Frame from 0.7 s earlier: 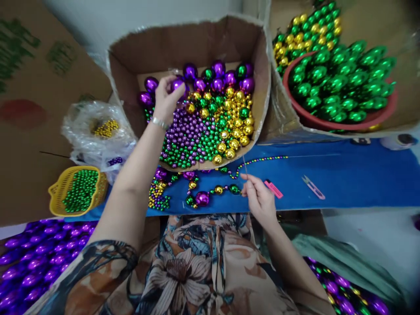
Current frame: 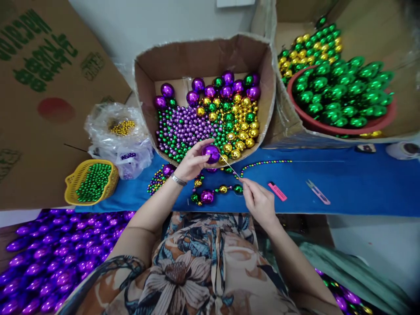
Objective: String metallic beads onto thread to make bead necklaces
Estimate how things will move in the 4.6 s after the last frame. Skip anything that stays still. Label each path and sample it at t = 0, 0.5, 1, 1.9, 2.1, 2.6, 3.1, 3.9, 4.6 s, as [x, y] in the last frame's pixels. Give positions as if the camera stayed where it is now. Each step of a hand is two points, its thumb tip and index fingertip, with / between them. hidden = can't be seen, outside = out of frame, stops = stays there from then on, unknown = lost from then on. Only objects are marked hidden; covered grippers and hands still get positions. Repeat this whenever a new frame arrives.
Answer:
large purple metallic bead: [211, 155] [211, 157] [217, 169] [219, 176] [230, 179] [226, 180] [228, 179] [237, 183] [245, 187]
small green bead: hidden hidden hidden hidden hidden [202, 160] [208, 164] [221, 167] [230, 169]
long metal beading needle: [232, 169] [232, 171] [230, 180] [221, 178] [224, 175] [221, 176] [222, 175] [245, 177] [237, 173]
left hand: [211, 157]/[213, 141] [215, 166]/[215, 146] [224, 176]/[217, 155] [225, 185]/[218, 163] [208, 171]/[209, 160] [201, 158]/[203, 157] [207, 162]/[211, 159] [243, 174]/[245, 173] [228, 165]/[228, 153]
right hand: [245, 187]/[237, 180] [245, 187]/[241, 179] [239, 190]/[235, 185] [235, 191]/[230, 187] [239, 191]/[234, 188] [236, 191]/[231, 188] [238, 190]/[234, 187] [251, 186]/[247, 178] [248, 186]/[244, 182]

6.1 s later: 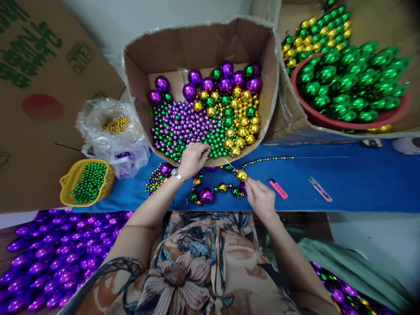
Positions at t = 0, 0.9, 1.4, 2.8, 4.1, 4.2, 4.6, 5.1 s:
gold metallic bead: [241, 176] [243, 174] [249, 175] [247, 170] hidden hidden hidden [256, 170]
long metal beading needle: [235, 169] [235, 166] [242, 165] [242, 165] [291, 161] [298, 164] [310, 179] hidden
left hand: [209, 151]/[211, 149] [217, 143]/[218, 140] [220, 131]/[219, 132] [238, 156]/[234, 151] [271, 170]/[270, 172] [270, 170]/[269, 172] [268, 168]/[264, 170] [274, 159]/[267, 162]
right hand: [247, 183]/[244, 179] [248, 182]/[246, 178] [253, 183]/[251, 178] [254, 179]/[251, 173] [298, 161]/[292, 162] [329, 158]/[319, 160] [334, 168]/[328, 169] [306, 155]/[302, 153]

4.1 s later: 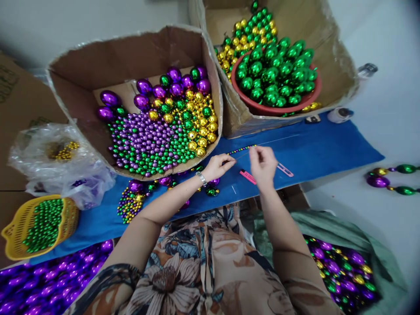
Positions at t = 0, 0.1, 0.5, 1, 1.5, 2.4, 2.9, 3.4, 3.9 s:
large purple metallic bead: [214, 180] [214, 180] [214, 180] [213, 181] [210, 184] [207, 186] [207, 187] [203, 207] [212, 221]
gold metallic bead: hidden hidden hidden [218, 167] [209, 170] hidden hidden [212, 178] hidden
long metal beading needle: [243, 152] [251, 153] [271, 162] hidden hidden hidden hidden [265, 163] [265, 163]
purple, green and gold bead necklace strand: [197, 187] [196, 188] [196, 188] [195, 187] [196, 190] [194, 191] [194, 194] [192, 203] [196, 210]
left hand: [235, 163]/[235, 165] [235, 163]/[235, 165] [230, 162]/[229, 164] [228, 153]/[226, 157] [223, 148]/[221, 152] [226, 162]/[223, 165] [232, 162]/[228, 166] [270, 147]/[256, 147] [246, 160]/[240, 160]
right hand: [252, 150]/[249, 151] [274, 142]/[269, 145] [287, 148]/[284, 149] [265, 142]/[262, 140] [256, 157]/[242, 146] [243, 141]/[238, 146] [237, 117]/[232, 129] unknown

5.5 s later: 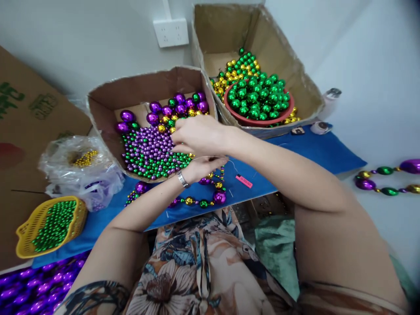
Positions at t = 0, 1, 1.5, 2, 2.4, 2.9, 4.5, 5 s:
large purple metallic bead: [205, 179] [197, 183] [203, 184] [210, 185] [215, 184] [220, 195] [223, 206] [220, 199]
gold metallic bead: hidden [201, 179] hidden hidden hidden hidden [223, 198] [217, 192]
purple, green and gold bead necklace strand: [205, 192] [201, 189] [203, 191] [209, 194] [215, 197] [221, 202] [224, 211] [222, 205]
left hand: [223, 156]/[219, 164] [216, 158]/[215, 159] [216, 170]/[217, 166] [218, 170]/[215, 171] [220, 179]/[236, 173] [231, 182]/[232, 172] [232, 187]/[227, 176] [225, 182]/[221, 169]

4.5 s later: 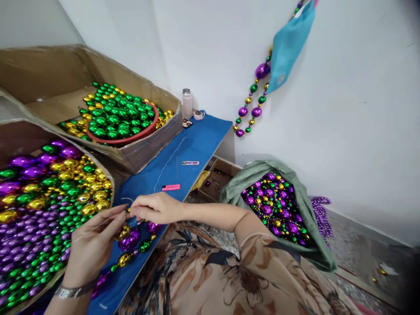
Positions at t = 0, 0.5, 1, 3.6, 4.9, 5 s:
large purple metallic bead: [129, 239] [121, 236] [102, 250] hidden outside outside
gold metallic bead: [123, 232] [112, 233] [99, 242] hidden outside outside
purple, green and gold bead necklace strand: [133, 243] [128, 240] [112, 249] outside [33, 253] [29, 252]
left hand: [127, 214]/[122, 207] [114, 217]/[109, 206] [107, 215]/[107, 207] unknown
right hand: [131, 215]/[130, 218] [123, 194]/[123, 201] [127, 216]/[131, 222] unknown

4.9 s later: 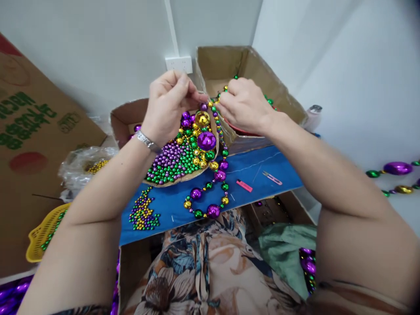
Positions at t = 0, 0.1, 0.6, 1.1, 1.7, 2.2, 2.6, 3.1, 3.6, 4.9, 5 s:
large purple metallic bead: [207, 141] [206, 141] [204, 147] [200, 148] [197, 162] hidden hidden hidden hidden hidden hidden
gold metallic bead: [202, 120] [202, 118] [199, 128] [202, 137] [195, 153] hidden hidden hidden hidden hidden hidden
small purple bead: [204, 107] [204, 104] [200, 116] hidden hidden hidden hidden hidden hidden hidden hidden
purple, green and gold bead necklace strand: [211, 173] [212, 172] [212, 175] [209, 183] [208, 187] [208, 193] [207, 196] [208, 195] [198, 201] [205, 193] [205, 192]
left hand: [194, 72]/[191, 89] [193, 67]/[190, 84] [189, 78]/[182, 98] [210, 107]/[206, 121] [203, 117]/[200, 128] [205, 156]/[203, 162] [209, 160]/[205, 167] [202, 163]/[202, 170] [192, 166]/[194, 172] [196, 160]/[190, 147] [194, 159]/[190, 146]
right hand: [213, 108]/[225, 112] [212, 106]/[226, 109] [209, 114]/[224, 117] [211, 133]/[222, 131] [208, 151]/[206, 143] [208, 161]/[207, 163] [213, 174]/[209, 168] [208, 173]/[204, 171] [206, 161]/[208, 163] [199, 165]/[197, 167] [200, 165]/[198, 166]

